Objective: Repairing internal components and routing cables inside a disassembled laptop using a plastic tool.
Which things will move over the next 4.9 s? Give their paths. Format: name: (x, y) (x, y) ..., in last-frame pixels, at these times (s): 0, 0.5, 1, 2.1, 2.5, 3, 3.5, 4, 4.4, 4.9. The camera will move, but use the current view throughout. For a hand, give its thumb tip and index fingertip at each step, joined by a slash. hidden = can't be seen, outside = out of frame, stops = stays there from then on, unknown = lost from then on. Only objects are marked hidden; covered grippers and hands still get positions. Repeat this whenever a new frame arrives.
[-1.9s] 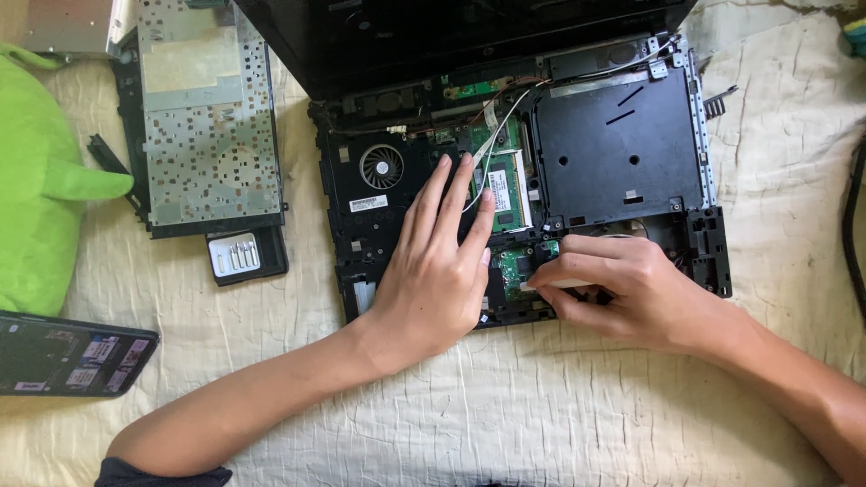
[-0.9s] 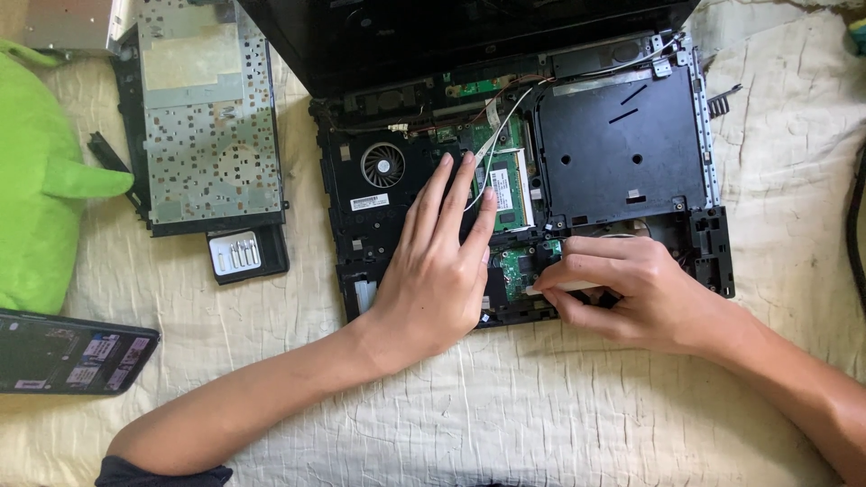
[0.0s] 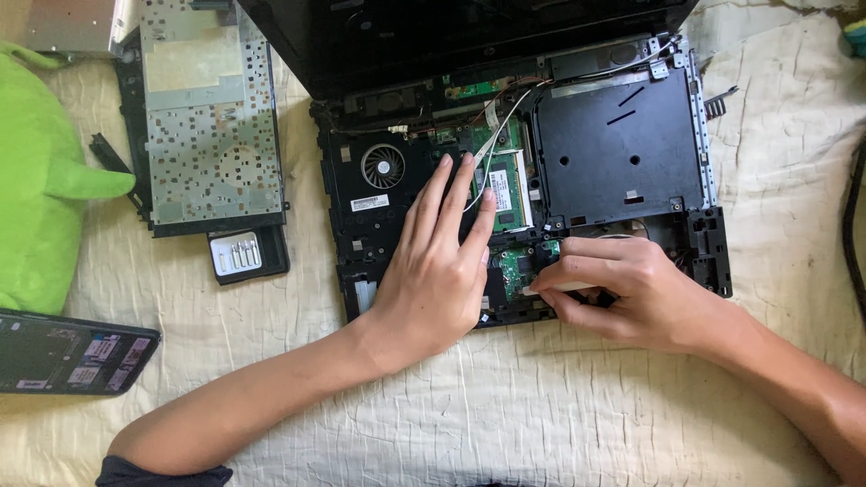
thin white plastic tool: (570, 287) (570, 291) (569, 289) (567, 295) (577, 285) (580, 284) (581, 295) (583, 291) (590, 290) (590, 303)
right hand: (544, 297)/(531, 290) (544, 299)/(532, 292) (543, 299)/(531, 294) (540, 306)/(528, 295) (549, 293)/(542, 292) (551, 290)/(547, 290) (539, 316)/(544, 296) (539, 309)/(544, 296) (543, 301)/(553, 296) (544, 305)/(561, 304)

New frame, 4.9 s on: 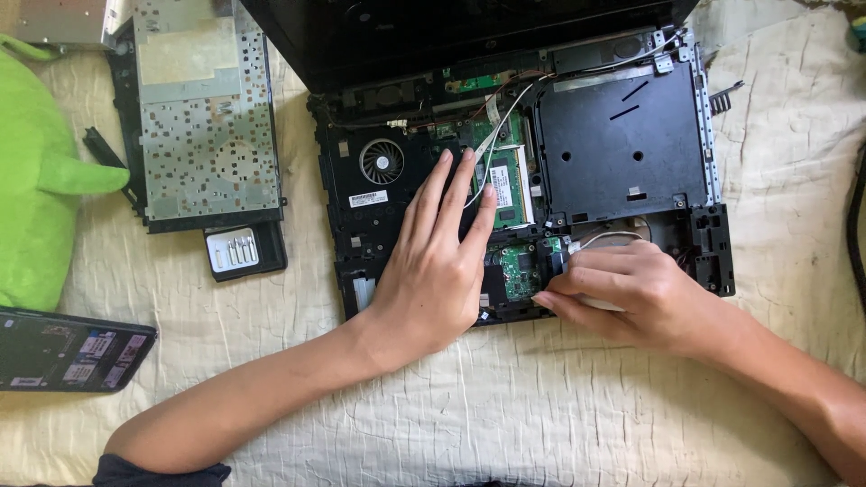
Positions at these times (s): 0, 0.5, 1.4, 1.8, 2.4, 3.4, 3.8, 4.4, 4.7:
left hand: (471, 247)/(496, 187) (471, 247)/(495, 187) (471, 246)/(496, 187) (471, 248)/(494, 188) (492, 253)/(494, 188) stops

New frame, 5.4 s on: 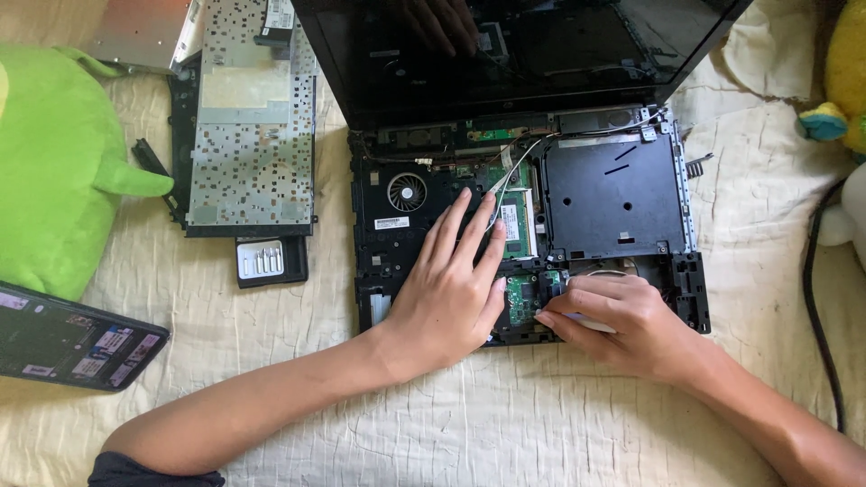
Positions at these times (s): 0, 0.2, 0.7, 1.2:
thin white plastic tool: (589, 323) (589, 323) (587, 322) (590, 299)
right hand: (543, 320)/(554, 315) (544, 319)/(552, 315) (544, 317)/(556, 315) (557, 303)/(559, 295)

